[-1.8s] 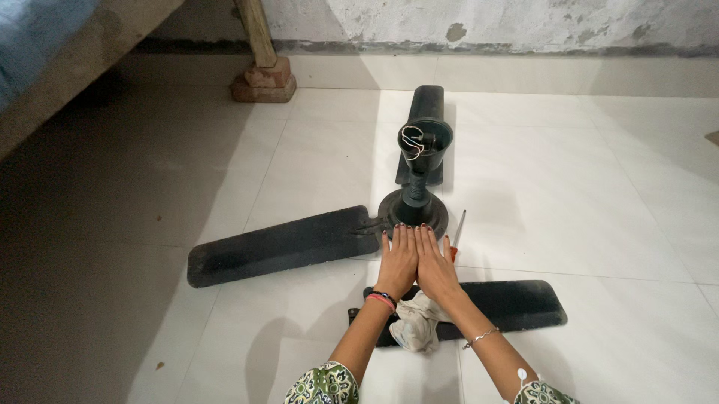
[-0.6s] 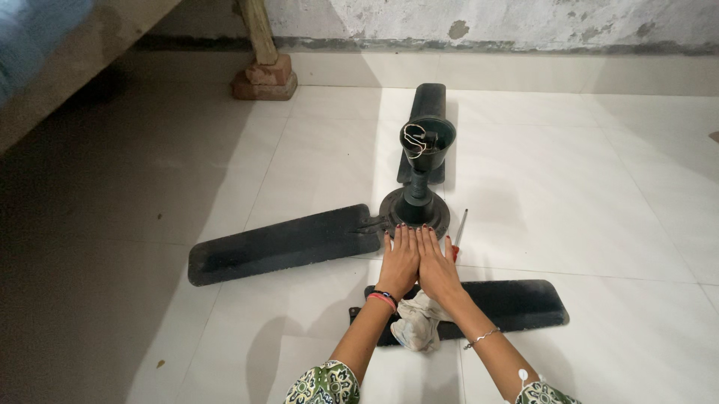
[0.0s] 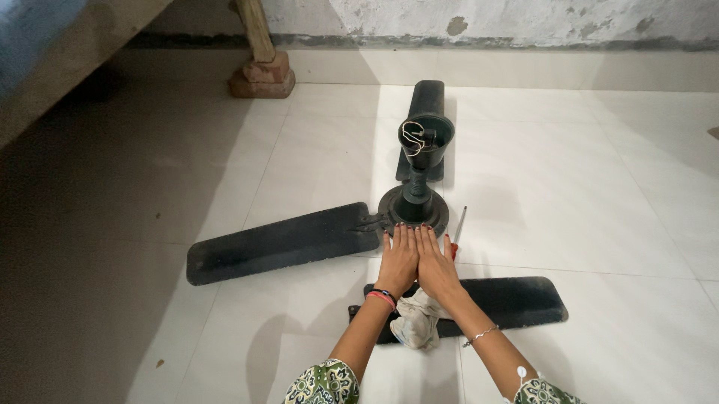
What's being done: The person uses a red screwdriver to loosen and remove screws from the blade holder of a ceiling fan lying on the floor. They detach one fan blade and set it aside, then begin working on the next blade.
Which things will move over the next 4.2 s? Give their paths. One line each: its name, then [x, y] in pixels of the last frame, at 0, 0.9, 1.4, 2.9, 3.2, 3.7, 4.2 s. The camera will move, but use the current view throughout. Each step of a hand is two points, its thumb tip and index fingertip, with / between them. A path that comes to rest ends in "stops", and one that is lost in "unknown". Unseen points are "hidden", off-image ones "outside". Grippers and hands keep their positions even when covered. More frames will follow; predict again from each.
red-handled screwdriver: [457, 237] [457, 237] [453, 238] [400, 223] [393, 186] [391, 170] [389, 180]
left hand: [412, 255]/[411, 228] [411, 287]/[410, 270] [409, 297]/[404, 290] [390, 209]/[388, 205] [382, 218]/[376, 204] [369, 232]/[364, 216] [361, 239]/[355, 216]
right hand: [420, 269]/[418, 229] [450, 281]/[445, 259] [440, 273]/[438, 265] [415, 207]/[408, 206] [404, 198]/[398, 189] [405, 185]/[395, 178] [406, 183]/[395, 178]

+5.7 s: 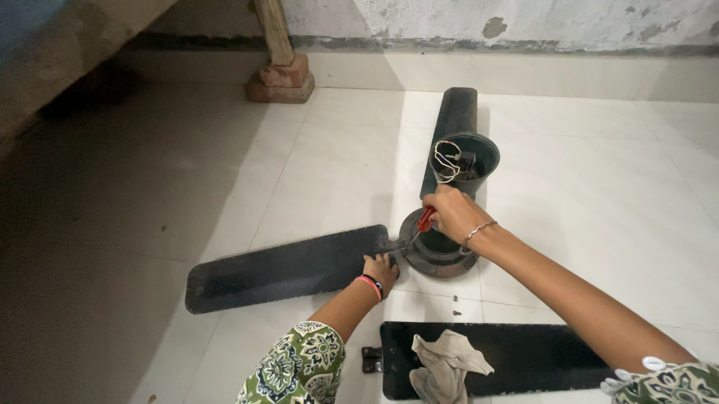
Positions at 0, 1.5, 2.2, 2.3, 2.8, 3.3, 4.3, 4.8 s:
left hand: [387, 283]/[395, 264] [384, 293]/[399, 272] [386, 294]/[397, 271] [388, 292]/[397, 270] [372, 266]/[373, 244] [359, 272]/[359, 250] [355, 278]/[357, 266] [338, 286]/[356, 269]
right hand: [434, 218]/[427, 206] [434, 219]/[423, 206] [438, 222]/[420, 212] [438, 219]/[422, 212] [408, 209]/[424, 200] [416, 209]/[428, 202] [406, 214]/[421, 189] [424, 208]/[423, 196]

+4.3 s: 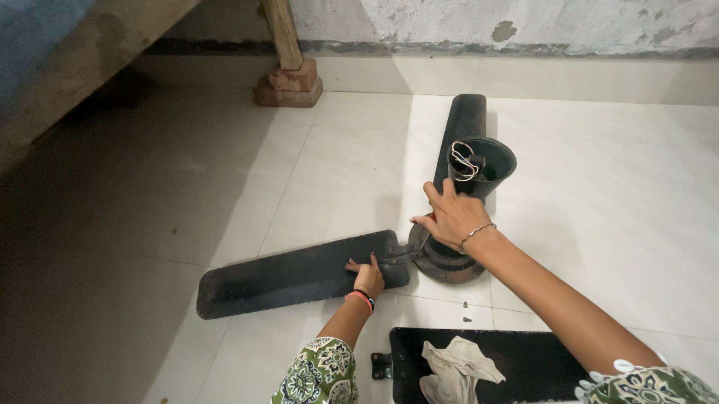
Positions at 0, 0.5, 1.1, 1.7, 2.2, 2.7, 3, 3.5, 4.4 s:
left hand: [364, 281]/[366, 269] [347, 289]/[365, 272] [360, 286]/[366, 272] [365, 283]/[367, 270] [347, 289]/[363, 275] [349, 289]/[362, 275] [367, 285]/[367, 275] [349, 289]/[363, 275] [345, 290]/[364, 275]
right hand: [417, 219]/[433, 193] [435, 212]/[434, 200] [419, 202]/[426, 196] [410, 210]/[412, 196] [425, 207]/[419, 194] [425, 212]/[425, 210] [439, 209]/[425, 196] [429, 210]/[422, 201] [416, 205]/[422, 205]

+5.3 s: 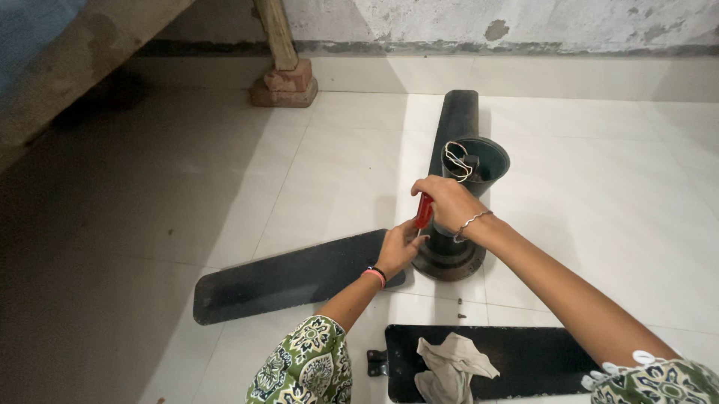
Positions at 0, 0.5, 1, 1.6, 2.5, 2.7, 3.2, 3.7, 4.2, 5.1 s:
red-handled screwdriver: [421, 220] [417, 217] [418, 219] [415, 213] [421, 215] [421, 211] [418, 212] [415, 212] [413, 211] [411, 206]
left hand: [428, 236]/[423, 218] [423, 226]/[421, 216] [423, 224]/[414, 188] [423, 213]/[412, 204] [431, 218]/[428, 201] [430, 219]/[422, 209] [425, 218]/[426, 202] [424, 220]/[417, 197] [424, 213]/[412, 199] [412, 211]/[414, 202]
right hand: [433, 203]/[416, 193] [423, 217]/[416, 193] [417, 207]/[417, 198] [411, 202]/[419, 197] [420, 206]/[414, 193] [419, 199]/[422, 182] [421, 199]/[414, 192] [413, 196]/[410, 192] [410, 197]/[414, 191] [408, 206]/[402, 187]

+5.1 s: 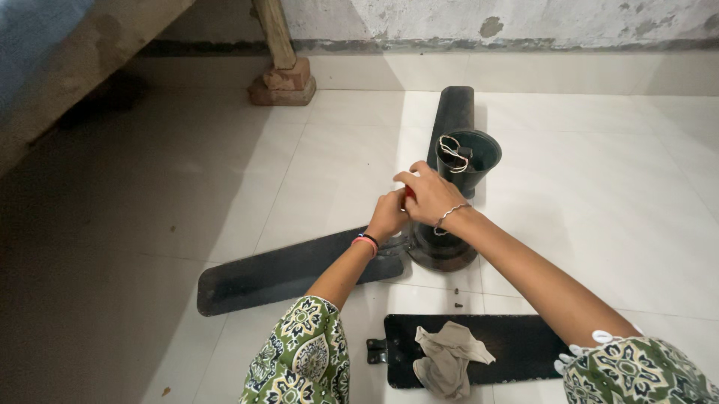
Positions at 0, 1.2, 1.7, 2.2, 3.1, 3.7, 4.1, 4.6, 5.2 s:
red-handled screwdriver: [409, 200] [412, 204] [409, 212] [409, 211] [393, 211] stops
small dark screw: hidden hidden hidden hidden hidden hidden [418, 244] [442, 270] [466, 296]
left hand: [411, 206]/[413, 197] [417, 209]/[415, 202] [417, 216]/[417, 206] [416, 216]/[415, 203] [404, 211]/[391, 210] [398, 204]/[382, 212] stops
right hand: [406, 200]/[400, 180] [410, 204]/[404, 181] [408, 197]/[403, 183] [409, 199]/[410, 189] [425, 208]/[425, 205] [411, 246]/[413, 233] [414, 242]/[419, 238] [441, 278]/[435, 278] [469, 298]/[468, 293]

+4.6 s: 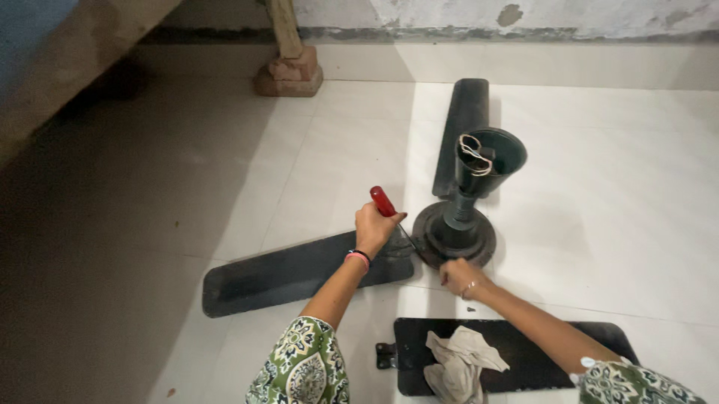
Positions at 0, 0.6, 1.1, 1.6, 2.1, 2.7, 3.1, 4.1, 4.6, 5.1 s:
red-handled screwdriver: [394, 219] [394, 214] [399, 203] [410, 206] [416, 207] stops
small dark screw: [450, 272] [474, 298] [477, 306] stops
left hand: [405, 214]/[389, 217] [405, 213]/[389, 217] [408, 199]/[393, 204] [425, 208]/[407, 203] [428, 210]/[412, 210] stops
right hand: [448, 281]/[441, 280] [476, 299]/[475, 294] [443, 262]/[449, 260] [416, 187]/[404, 167] [418, 198]/[406, 182] [421, 200]/[413, 190] [423, 201]/[415, 190] [425, 203]/[415, 190] [431, 202]/[420, 192] [432, 203]/[419, 192]

